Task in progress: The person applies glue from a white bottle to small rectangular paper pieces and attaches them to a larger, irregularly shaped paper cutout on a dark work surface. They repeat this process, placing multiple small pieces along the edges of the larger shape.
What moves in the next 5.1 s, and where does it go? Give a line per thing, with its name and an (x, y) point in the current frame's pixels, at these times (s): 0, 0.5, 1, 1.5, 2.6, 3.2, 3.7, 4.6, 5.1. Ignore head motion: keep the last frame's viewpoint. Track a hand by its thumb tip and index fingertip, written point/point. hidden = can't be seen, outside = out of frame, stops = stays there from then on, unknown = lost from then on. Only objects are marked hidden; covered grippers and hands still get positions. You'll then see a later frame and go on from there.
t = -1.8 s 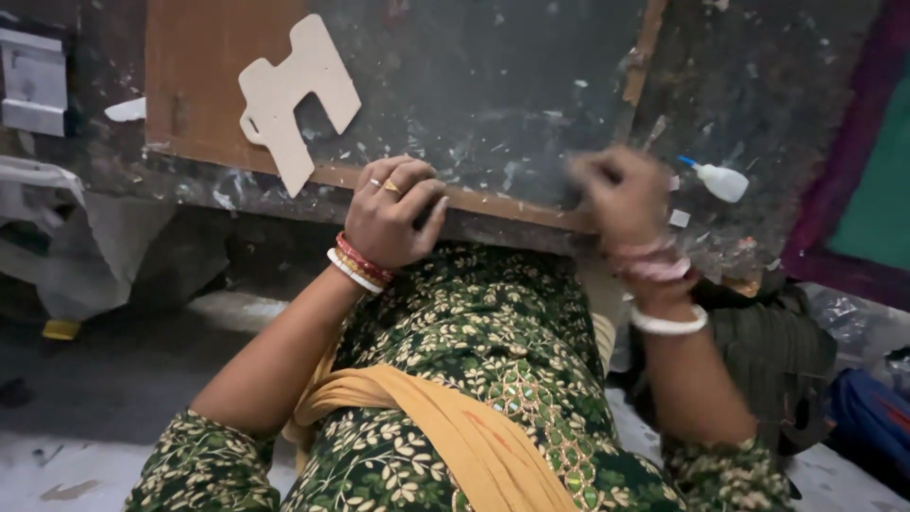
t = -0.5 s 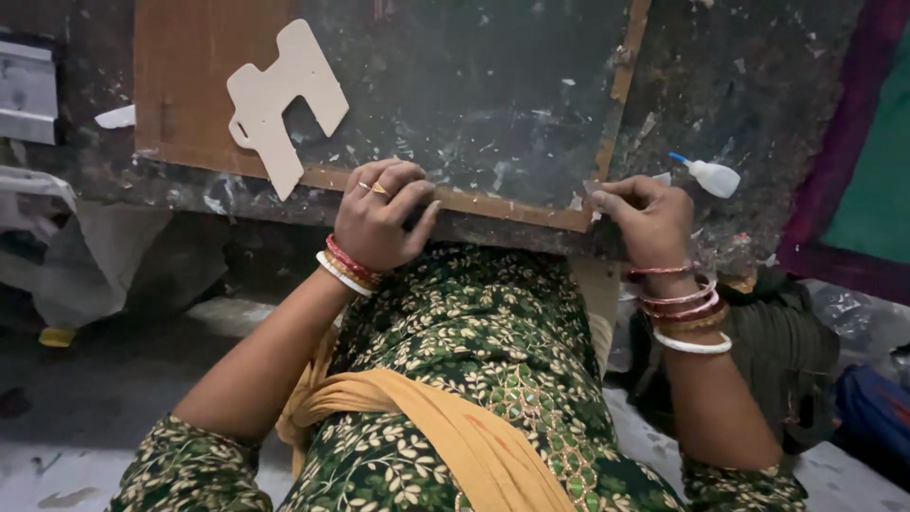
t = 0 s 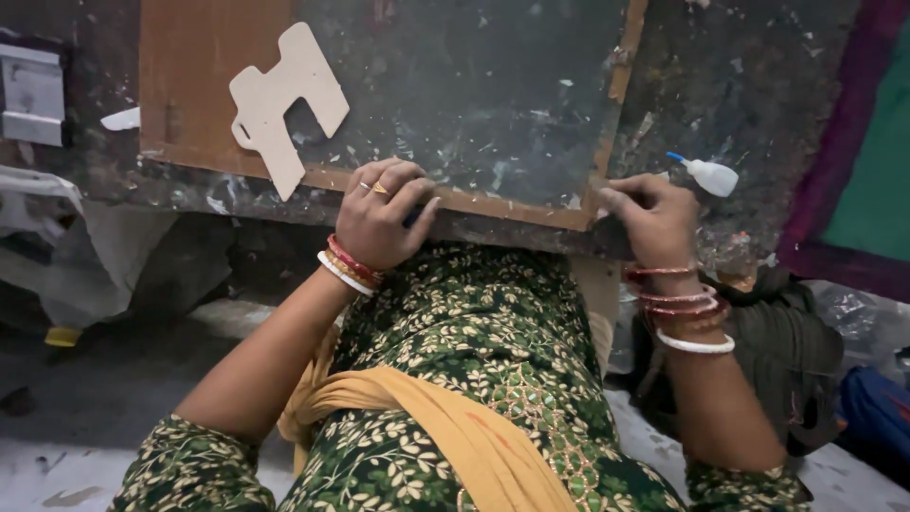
beige H-shaped paper cutout: (286, 90) (286, 90) (286, 90) (286, 90) (286, 90) (286, 90) (286, 90) (297, 92) (529, 107)
small dark scraper blade: (597, 186) (596, 177) (596, 168) (595, 159) (541, 198) (503, 219) (601, 188) (746, 142) (744, 129)
left hand: (434, 204)/(428, 185) (585, 302)/(632, 272) (585, 266)/(623, 208) (474, 189)/(488, 173) (437, 186)/(442, 174) (434, 183)/(438, 172) (585, 211)/(613, 126) (369, 136)/(379, 101) (540, 145)/(556, 121)
right hand: (610, 193)/(614, 189) (736, 219)/(747, 218) (717, 232)/(726, 230) (606, 164)/(610, 152) (559, 198)/(559, 192) (515, 229)/(518, 216) (689, 267)/(693, 261) (751, 172)/(766, 158) (729, 185)/(734, 176)

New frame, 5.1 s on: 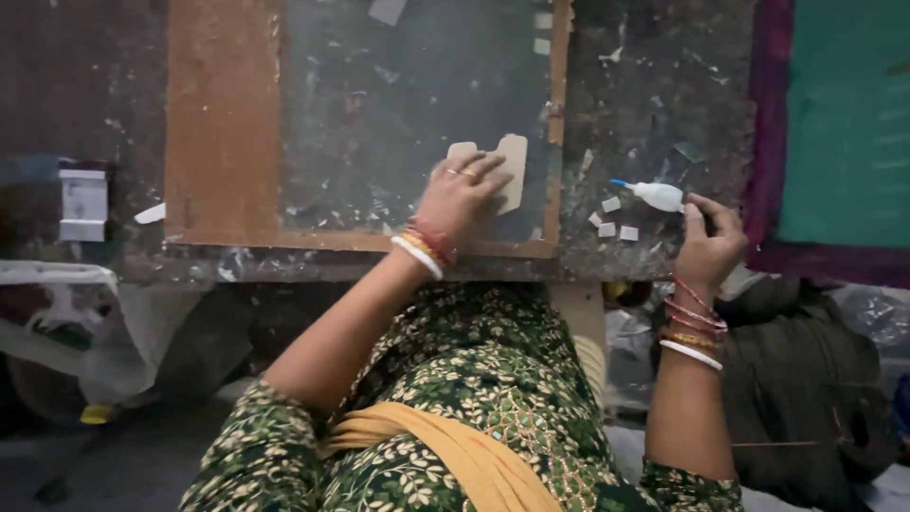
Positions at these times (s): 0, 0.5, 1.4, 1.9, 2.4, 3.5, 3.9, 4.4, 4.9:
beige H-shaped paper cutout: (483, 168) (563, 166) (563, 166) (496, 171) stops
white glue bottle: (660, 196) (660, 196) (660, 196) (667, 201) (670, 188) (686, 170) stops
blue bottle cap: (619, 183) (619, 183) (619, 183) (626, 187) (666, 159) (721, 160) stops
small white paper square: (607, 229) (607, 229) (607, 229) (607, 229) (607, 229) (574, 259) (561, 271) (555, 272) (558, 229)
left hand: (501, 197)/(510, 176) (549, 232)/(549, 214) (569, 226)/(575, 192) (502, 202)/(509, 181) (504, 207)/(511, 184) (528, 301)/(533, 288) (541, 272)/(552, 271) (521, 259)/(527, 263) (485, 247)/(485, 245)
right hand: (692, 209)/(695, 200) (707, 221)/(711, 213) (701, 215)/(705, 206) (689, 209)/(697, 195) (657, 204)/(673, 172) (603, 259)/(607, 249) (564, 277)/(573, 270) (559, 281)/(563, 272) (633, 237)/(640, 230)

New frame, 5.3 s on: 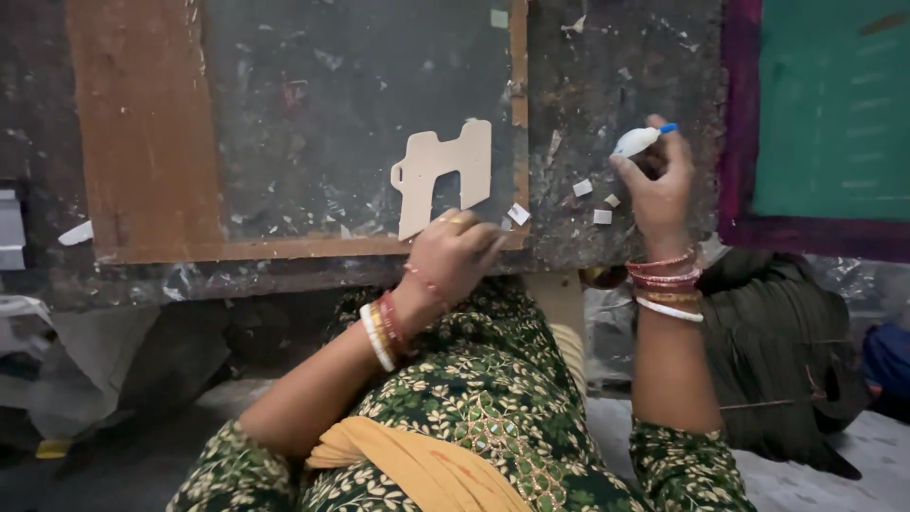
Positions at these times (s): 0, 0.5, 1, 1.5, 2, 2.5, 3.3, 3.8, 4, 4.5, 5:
white glue bottle: (636, 142) (601, 229) (493, 339) (502, 270) (578, 240) (589, 244) (565, 233) (563, 222) (567, 224) (566, 223) (536, 201)
blue bottle cap: (668, 128) (638, 200) (434, 203) (241, 205) (57, 208) stops
small white paper square: (519, 213) (519, 213) (519, 213) (519, 213) (519, 213) (511, 209) (505, 223) (509, 218) (510, 210) (506, 202) (501, 195)
left hand: (498, 240)/(494, 234) (537, 248)/(538, 220) (478, 304)/(493, 297) (152, 198)/(153, 202) (168, 194)/(141, 180) (503, 224)/(503, 209) (484, 204)/(474, 201) (514, 238)/(501, 231) (492, 226)/(498, 214) (501, 207)/(499, 196) (409, 216)/(408, 208)
right hand: (620, 158)/(660, 115) (598, 240)/(592, 210) (504, 347)/(486, 350) (503, 271)/(505, 249) (576, 246)/(584, 227) (582, 250)/(596, 228) (564, 247)/(573, 214) (574, 239)/(570, 208) (576, 242)/(576, 211) (575, 241)/(575, 209) (552, 217)/(541, 190)

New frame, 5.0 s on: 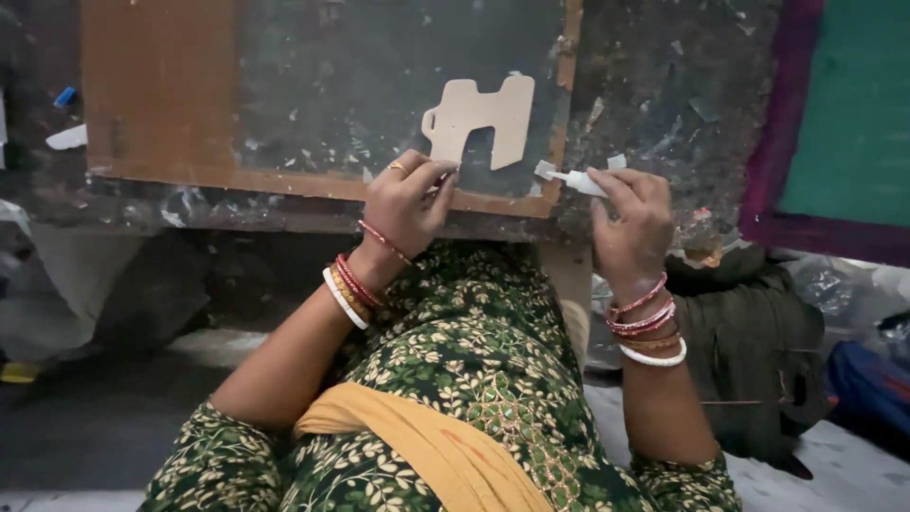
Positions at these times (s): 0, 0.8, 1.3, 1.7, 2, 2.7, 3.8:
white glue bottle: (584, 182) (578, 180) (572, 177) (571, 176) (583, 184) (658, 151) (658, 151)
left hand: (450, 177)/(451, 169) (515, 183)/(513, 149) (521, 186)/(527, 167) (525, 183)/(519, 171) (526, 185)/(526, 167) (528, 180)/(517, 167) (532, 196)/(532, 173)
right hand: (595, 201)/(591, 170) (592, 194)/(586, 166) (585, 193)/(579, 166) (586, 194)/(579, 165) (597, 200)/(592, 172) (659, 180)/(691, 157) (569, 178)/(562, 169)

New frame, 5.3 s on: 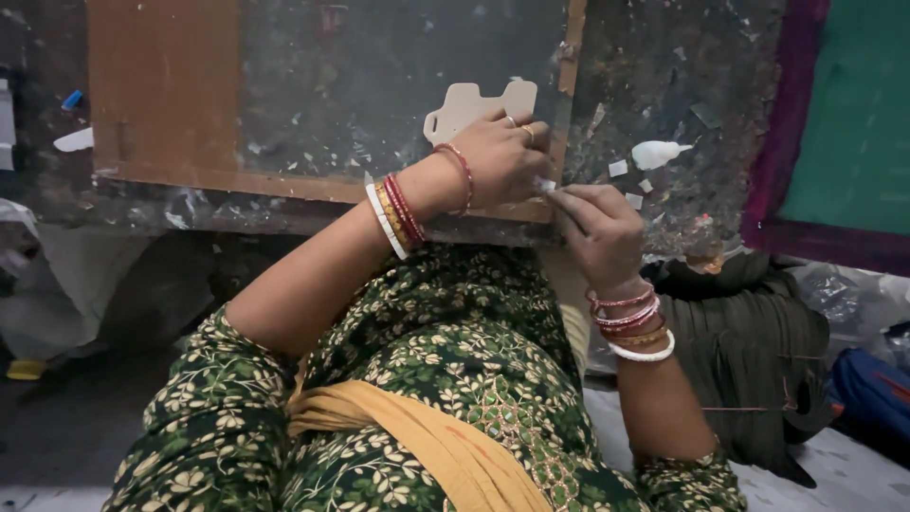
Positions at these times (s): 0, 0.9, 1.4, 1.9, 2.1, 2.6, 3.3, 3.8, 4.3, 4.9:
small white paper square: (546, 186) (547, 111) (541, 103) stops
left hand: (531, 193)/(537, 174) (512, 143)/(522, 119) (512, 145)/(522, 106) stops
right hand: (556, 205)/(555, 188) (557, 132)/(556, 117) (553, 128)/(550, 111) stops

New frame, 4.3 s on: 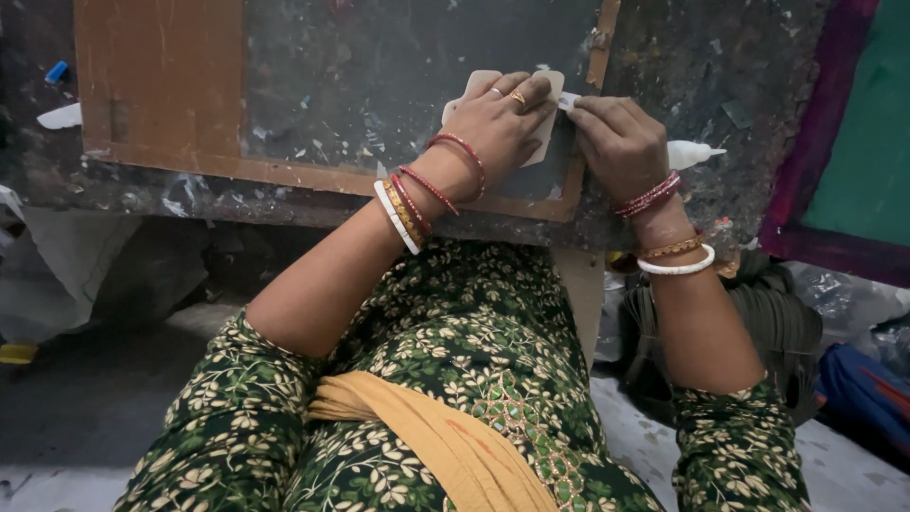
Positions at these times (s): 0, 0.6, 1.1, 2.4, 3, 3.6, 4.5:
right hand: (578, 125)/(575, 110) (578, 127)/(572, 110) (571, 124)/(561, 103) (597, 96)/(591, 83) (570, 138)/(561, 109) (574, 100)/(574, 86) (562, 108)/(561, 94)

